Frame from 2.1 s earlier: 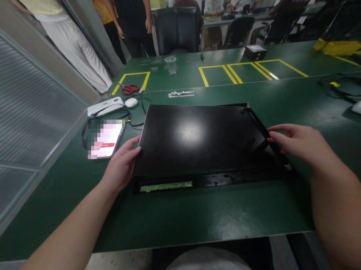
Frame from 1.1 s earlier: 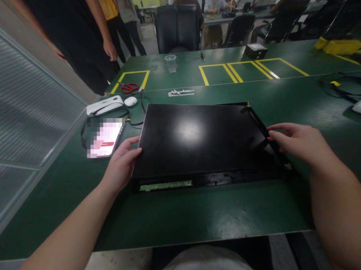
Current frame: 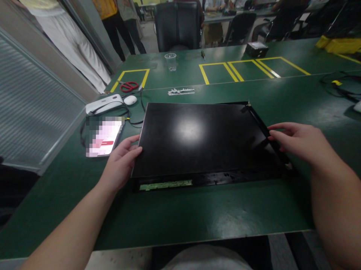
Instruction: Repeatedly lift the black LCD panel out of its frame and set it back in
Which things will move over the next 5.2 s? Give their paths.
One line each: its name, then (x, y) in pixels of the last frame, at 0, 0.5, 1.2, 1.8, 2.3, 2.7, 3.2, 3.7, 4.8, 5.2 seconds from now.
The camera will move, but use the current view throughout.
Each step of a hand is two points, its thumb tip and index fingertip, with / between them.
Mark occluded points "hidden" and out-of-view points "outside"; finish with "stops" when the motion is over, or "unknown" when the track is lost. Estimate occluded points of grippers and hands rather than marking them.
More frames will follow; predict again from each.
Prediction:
left hand: (146, 148)/(145, 137) (150, 152)/(147, 144) (152, 153)/(150, 146) (151, 155)/(148, 146) (151, 155)/(147, 145) (151, 155)/(147, 146) (152, 156)/(148, 146) (152, 156)/(148, 146) (162, 174)/(167, 165) (158, 176)/(165, 171)

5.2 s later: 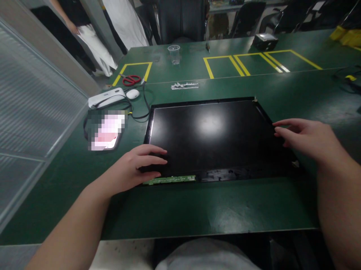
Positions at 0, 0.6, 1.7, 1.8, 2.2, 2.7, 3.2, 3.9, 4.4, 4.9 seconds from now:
left hand: (161, 171)/(168, 166) (159, 169)/(169, 167) (160, 169)/(169, 167) (160, 169)/(170, 166) (160, 169)/(171, 167) (158, 159)/(164, 157) (148, 145)/(146, 135) (144, 143)/(152, 138) (141, 140)/(143, 127) (143, 139)/(145, 128)
right hand: (274, 130)/(273, 129) (273, 129)/(272, 128) (274, 130)/(272, 128) (274, 130)/(272, 129) (274, 130)/(272, 128) (274, 131)/(272, 128) (281, 127)/(279, 126) (272, 130)/(271, 129) (266, 132)/(265, 131) (264, 132)/(263, 128)

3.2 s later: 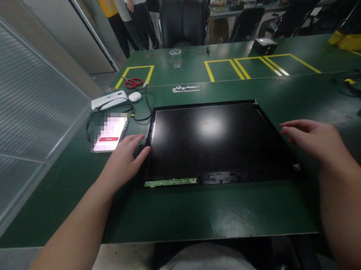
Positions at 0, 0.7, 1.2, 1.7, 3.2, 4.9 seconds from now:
black LCD panel: (212, 137) (212, 137) (209, 135) (209, 135) (206, 133) (315, 97)
left hand: (150, 147)/(147, 137) (146, 146)/(153, 140) (143, 142)/(145, 130) (145, 142)/(147, 131) (142, 145)/(148, 138) (162, 159)/(164, 143)
right hand: (282, 130)/(280, 129) (273, 133)/(272, 132) (267, 135)/(266, 134) (264, 135)/(264, 131) (264, 135)/(264, 131) outside/(359, 97)

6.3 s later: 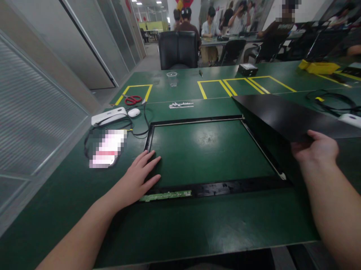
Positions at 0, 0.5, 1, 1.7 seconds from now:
black LCD panel: (290, 117) (267, 118) (222, 135) (190, 144)
left hand: (160, 175)/(161, 158) (143, 156)/(144, 144) (123, 153)/(138, 150) (115, 158)/(128, 148)
right hand: (305, 134)/(311, 129) (312, 128)/(317, 127) (294, 137)/(296, 137) unknown

